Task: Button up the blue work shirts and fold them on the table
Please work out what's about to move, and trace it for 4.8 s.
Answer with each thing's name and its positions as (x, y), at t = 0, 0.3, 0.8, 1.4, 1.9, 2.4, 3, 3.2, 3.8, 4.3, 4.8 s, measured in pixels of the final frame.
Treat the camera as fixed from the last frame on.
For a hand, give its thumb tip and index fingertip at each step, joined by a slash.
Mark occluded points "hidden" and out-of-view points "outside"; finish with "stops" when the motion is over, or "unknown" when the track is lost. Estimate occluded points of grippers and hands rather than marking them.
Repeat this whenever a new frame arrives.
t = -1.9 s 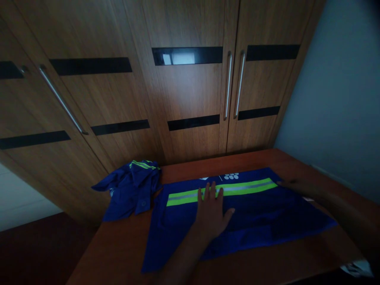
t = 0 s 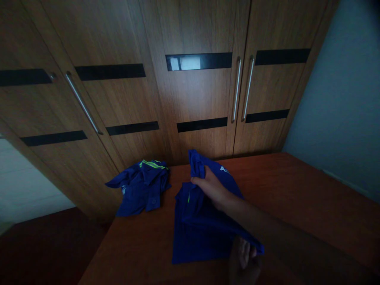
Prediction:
blue work shirt with reflective stripe: (213, 215) (208, 216) (203, 215) (211, 215) (212, 216) (210, 215) (214, 217) (214, 216) (214, 216) (217, 217) (230, 201)
left hand: (261, 263)/(251, 237) (239, 248)/(241, 251) (207, 231)/(206, 229) (213, 232)/(209, 226) (159, 244)/(162, 232) (209, 210)/(211, 196) unknown
right hand: (192, 181)/(193, 171) (175, 208)/(184, 195) (224, 240)/(213, 211) (259, 239)/(250, 208) (260, 238)/(249, 212) (215, 211)/(210, 196) (223, 213)/(222, 196) (216, 206)/(221, 191) (216, 192)/(225, 179) (228, 214)/(230, 197) (243, 195)/(241, 181)

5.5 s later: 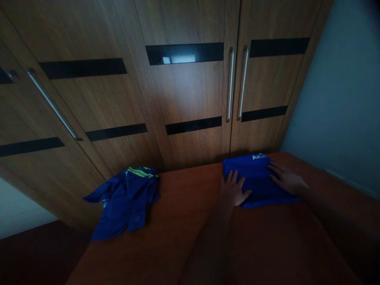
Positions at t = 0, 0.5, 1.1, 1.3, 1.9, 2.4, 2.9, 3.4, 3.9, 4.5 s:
blue work shirt with reflective stripe: (259, 180) (258, 179) (267, 189) stops
blue work shirt with reflective stripe: (126, 199) (126, 199) (126, 199) (126, 203) (170, 209) (188, 221) (184, 212) (188, 220) (203, 224) (206, 228)
left hand: (252, 192)/(244, 178) (246, 195)/(240, 182) (180, 202)/(184, 194) (146, 190)/(144, 181) (179, 211)/(180, 206) (148, 208)/(150, 206) unknown
right hand: (269, 175)/(267, 166) (266, 173)/(267, 165) (233, 194)/(232, 185) (234, 193)/(234, 183) (230, 200)/(228, 189) (226, 204)/(223, 195) (239, 192)/(235, 185) (239, 188)/(233, 182) (255, 187)/(250, 180) (245, 194)/(249, 197)

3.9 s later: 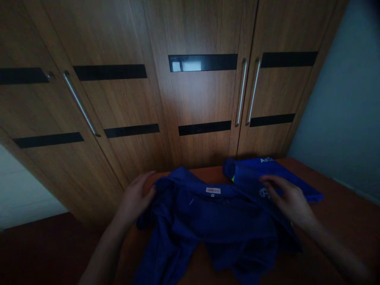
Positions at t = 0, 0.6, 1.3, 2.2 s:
blue work shirt with reflective stripe: (214, 220) (217, 224) (218, 227) (206, 206)
left hand: (155, 187)/(155, 174) (180, 198)/(179, 196) (159, 165)/(167, 157) (173, 120)/(169, 103)
right hand: (266, 187)/(260, 181) (255, 194)/(259, 197) (280, 154)/(268, 148) (217, 107)/(214, 91)

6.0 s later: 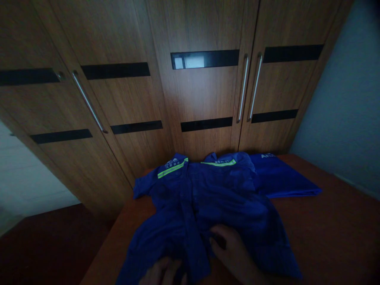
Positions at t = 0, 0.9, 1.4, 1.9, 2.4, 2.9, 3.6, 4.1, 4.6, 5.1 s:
right hand: (213, 240)/(206, 240) (216, 226)/(217, 230) (209, 225)/(207, 225) (210, 226)/(207, 225) (207, 237)/(205, 228) (211, 232)/(207, 232) (209, 227)/(210, 235) (208, 228)/(214, 241) (201, 209)/(203, 205) (205, 210)/(204, 214)

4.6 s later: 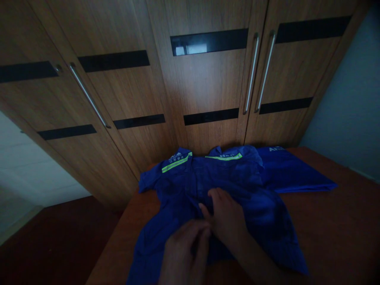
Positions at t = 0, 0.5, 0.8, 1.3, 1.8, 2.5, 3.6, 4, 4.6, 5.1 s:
left hand: (209, 233)/(217, 232) (202, 211)/(205, 211) (207, 211)/(207, 209) (206, 204)/(205, 206) (208, 205)/(207, 206) (208, 201)/(205, 205) (211, 205)/(208, 205) (208, 202)/(205, 205) (205, 203)/(203, 205) (208, 204)/(206, 207)
right hand: (207, 204)/(209, 200) (210, 204)/(210, 209) (214, 202)/(212, 205) (215, 200)/(214, 199) (214, 197)/(209, 195) (210, 206)/(204, 201) (213, 201)/(208, 201) (212, 204)/(209, 203) (210, 206)/(206, 206) (212, 199)/(212, 204)

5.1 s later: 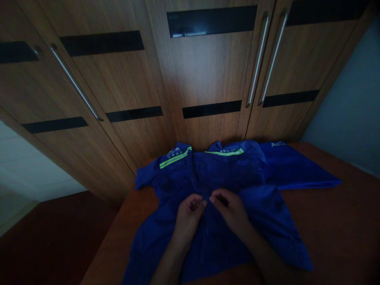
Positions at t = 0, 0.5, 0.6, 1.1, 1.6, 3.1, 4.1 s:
left hand: (209, 202)/(206, 204) (207, 214)/(209, 209) (202, 206)/(205, 203) (194, 186)/(194, 187) (195, 184)/(194, 187) (205, 179)/(202, 178) (203, 177)/(202, 177)
right hand: (212, 197)/(212, 202) (215, 199)/(218, 210) (212, 192)/(216, 202) (208, 186)/(204, 184) (209, 180)/(209, 179) (209, 179)/(206, 177) (204, 184)/(202, 179)

